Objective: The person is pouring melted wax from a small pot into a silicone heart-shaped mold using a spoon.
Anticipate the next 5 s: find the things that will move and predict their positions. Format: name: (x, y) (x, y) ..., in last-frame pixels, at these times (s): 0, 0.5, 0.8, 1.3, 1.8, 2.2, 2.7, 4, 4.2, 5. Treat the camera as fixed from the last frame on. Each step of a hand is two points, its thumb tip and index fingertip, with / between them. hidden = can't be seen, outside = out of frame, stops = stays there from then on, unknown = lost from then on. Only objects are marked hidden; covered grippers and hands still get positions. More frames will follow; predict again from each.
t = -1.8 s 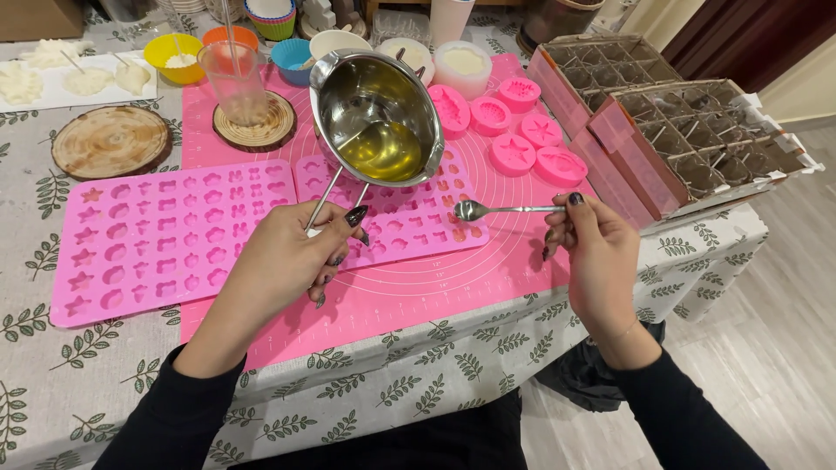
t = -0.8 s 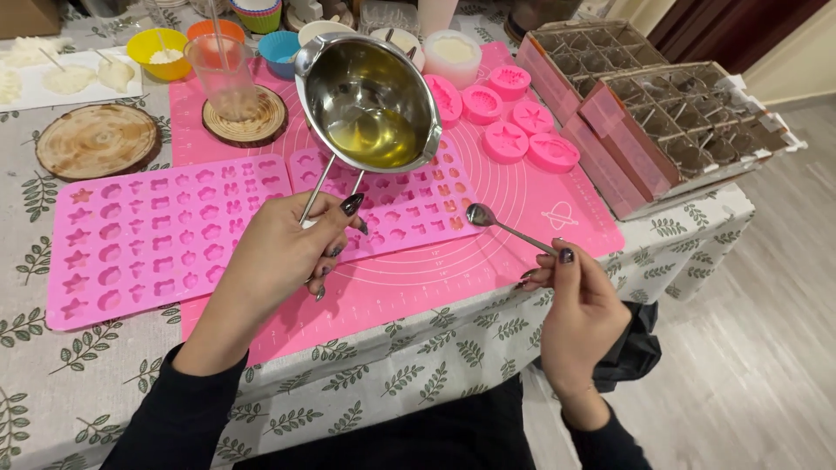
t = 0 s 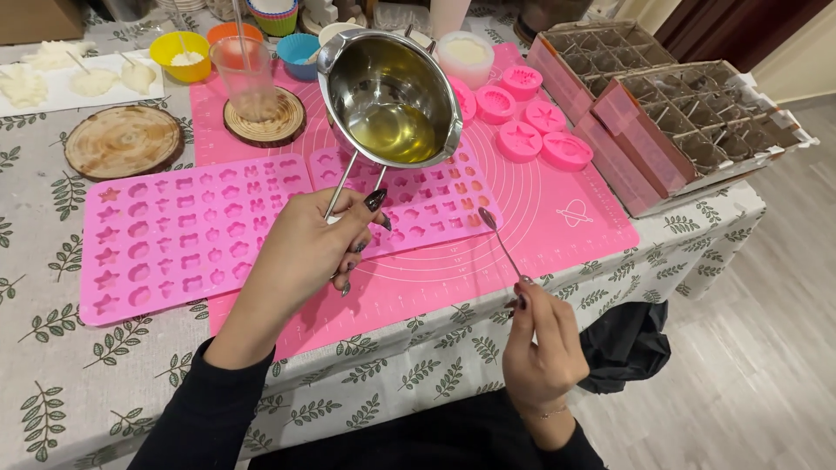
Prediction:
stainless steel melting pot: (389, 102) (386, 102) (385, 102) (391, 105) (387, 104) (380, 105) (384, 108) (365, 119) (364, 112) (358, 111)
small metal spoon: (503, 248) (497, 238) (475, 247) (466, 146) (465, 144) (503, 197) (506, 217) (455, 135) (423, 133) (476, 141)
left hand: (369, 203)/(377, 223) (368, 206)/(376, 226) (368, 204)/(376, 224) (365, 212)/(375, 232) (368, 215)/(372, 231) (361, 211)/(372, 228) (366, 209)/(373, 230) (351, 221)/(356, 239) (350, 216)/(359, 234) (355, 208)/(365, 222)
right hand: (526, 293)/(529, 281) (522, 285)/(524, 269) (502, 297)/(505, 280) (527, 147)/(514, 136) (531, 136)/(511, 137) (568, 186)/(549, 186) (570, 214)/(548, 213) (522, 120)/(501, 120) (477, 107)/(458, 112) (538, 127)/(520, 129)

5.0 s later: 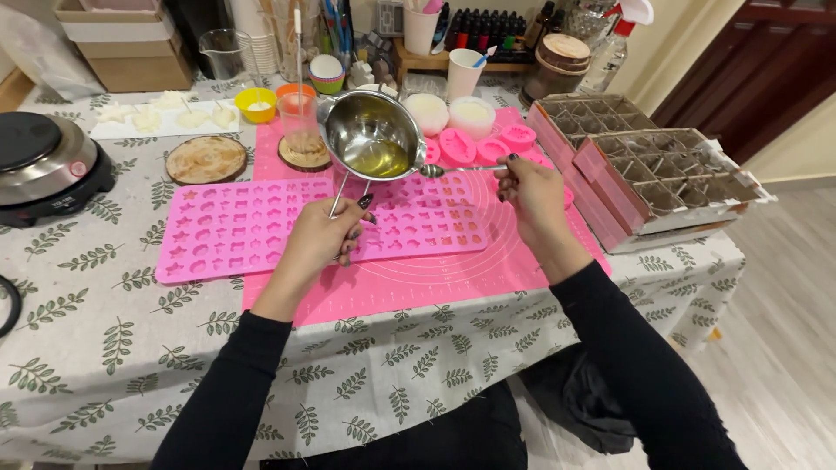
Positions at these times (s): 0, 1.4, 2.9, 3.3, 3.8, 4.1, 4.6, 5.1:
small metal spoon: (465, 170) (467, 163) (436, 160) (477, 197) (475, 199) (466, 161) (425, 172) (478, 196)
right hand: (514, 161)/(500, 163) (515, 161)/(502, 162) (483, 146)/(471, 151) (523, 180)/(508, 186) (514, 189)/(505, 189) (518, 152)/(502, 154) (469, 156)/(456, 163) (525, 181)/(510, 188)

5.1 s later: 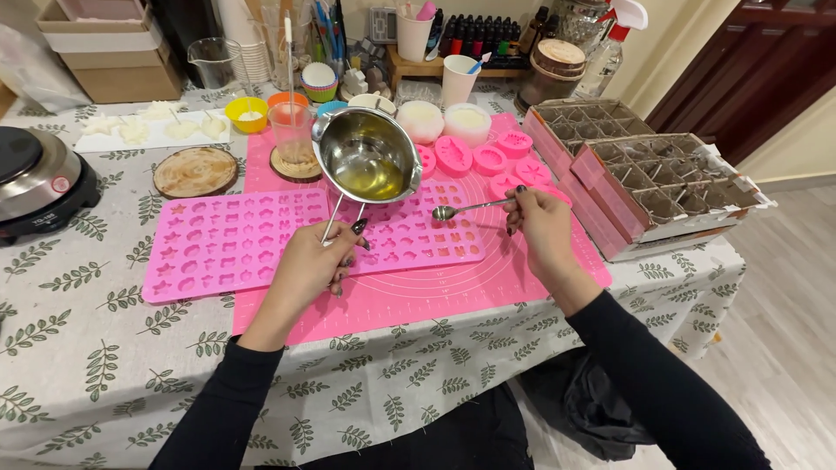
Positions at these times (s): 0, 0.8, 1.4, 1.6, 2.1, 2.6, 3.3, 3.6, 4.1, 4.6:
small metal spoon: (473, 206) (466, 198) (421, 167) (411, 180) (460, 189) (470, 200) (461, 187) (465, 176) (403, 182) (451, 174)
right hand: (521, 190)/(506, 197) (508, 188)/(496, 187) (458, 147)/(444, 153) (454, 157)/(440, 166) (506, 174)/(494, 178) (516, 188)/(501, 191) (505, 175)/(491, 178) (514, 164)/(499, 168) (444, 157)/(430, 166) (495, 160)/(483, 165)

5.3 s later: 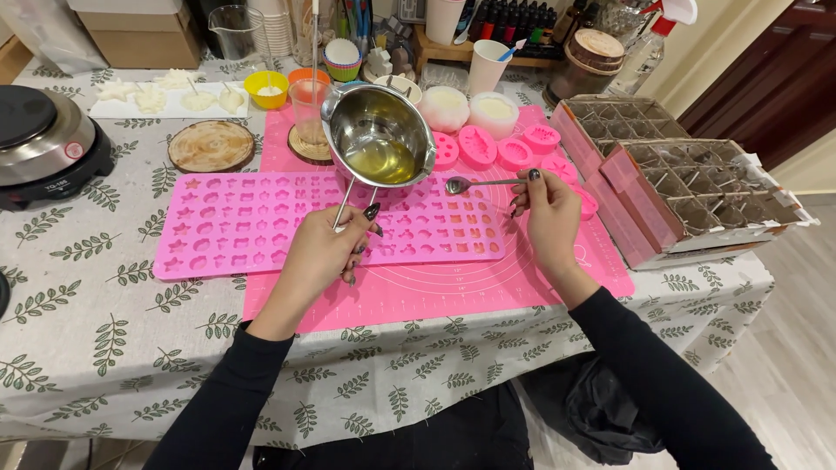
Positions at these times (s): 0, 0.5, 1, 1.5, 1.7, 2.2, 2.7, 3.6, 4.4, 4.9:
small metal spoon: (486, 183) (488, 155) (429, 173) (470, 168) (481, 173) (483, 175) (483, 170) (455, 154) (429, 169) (473, 161)
right hand: (535, 174)/(519, 176) (545, 151)/(528, 153) (476, 154)/(461, 162) (517, 156)/(504, 160) (528, 162)/(515, 166) (527, 169)/(514, 171) (530, 161)/(514, 164) (508, 146)/(493, 147) (478, 151)/(464, 157) (522, 149)/(508, 154)

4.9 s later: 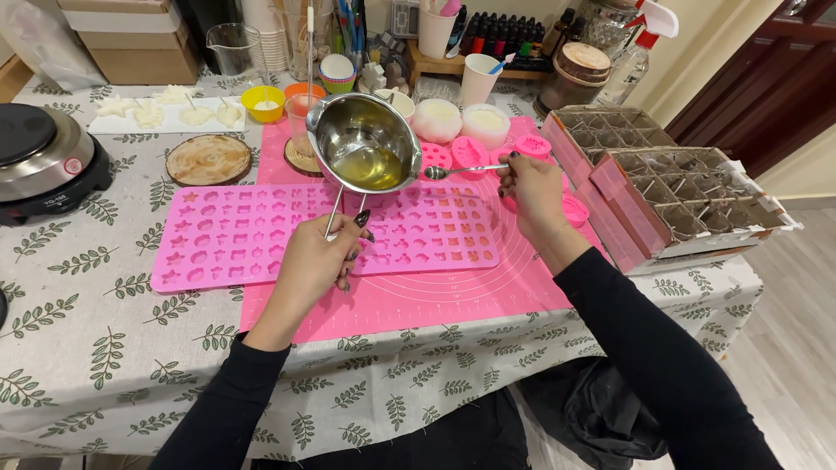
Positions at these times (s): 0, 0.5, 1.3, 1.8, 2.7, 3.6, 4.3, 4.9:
small metal spoon: (466, 170) (461, 175) (433, 154) (410, 178) (462, 178) (463, 189) (413, 177) (451, 173)
right hand: (513, 157)/(500, 162) (505, 160)/(490, 164) (483, 141)/(467, 144) (454, 160)/(441, 166) (507, 165)/(492, 170) (503, 181)/(492, 179) (452, 156)/(438, 160) (499, 160)/(485, 165)

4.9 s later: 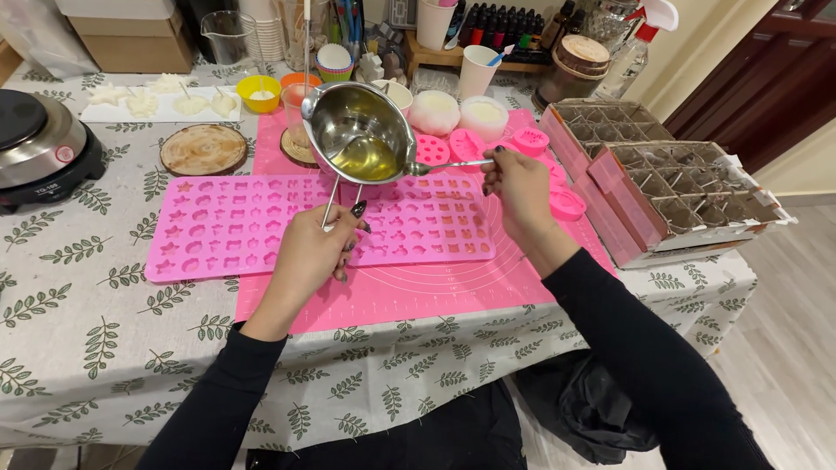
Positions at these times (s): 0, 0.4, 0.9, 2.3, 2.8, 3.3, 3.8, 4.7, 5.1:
small metal spoon: (451, 164) (464, 185) (464, 183) (417, 169) (447, 169) (467, 196) (467, 194) (422, 156) (419, 164)
right hand: (499, 152)/(485, 157) (510, 174)/(496, 178) (512, 173)/(497, 177) (460, 147)/(445, 155) (495, 156)/(481, 160) (514, 184)/(499, 188) (514, 182)/(497, 185) (464, 135)/(449, 140) (466, 147)/(452, 153)

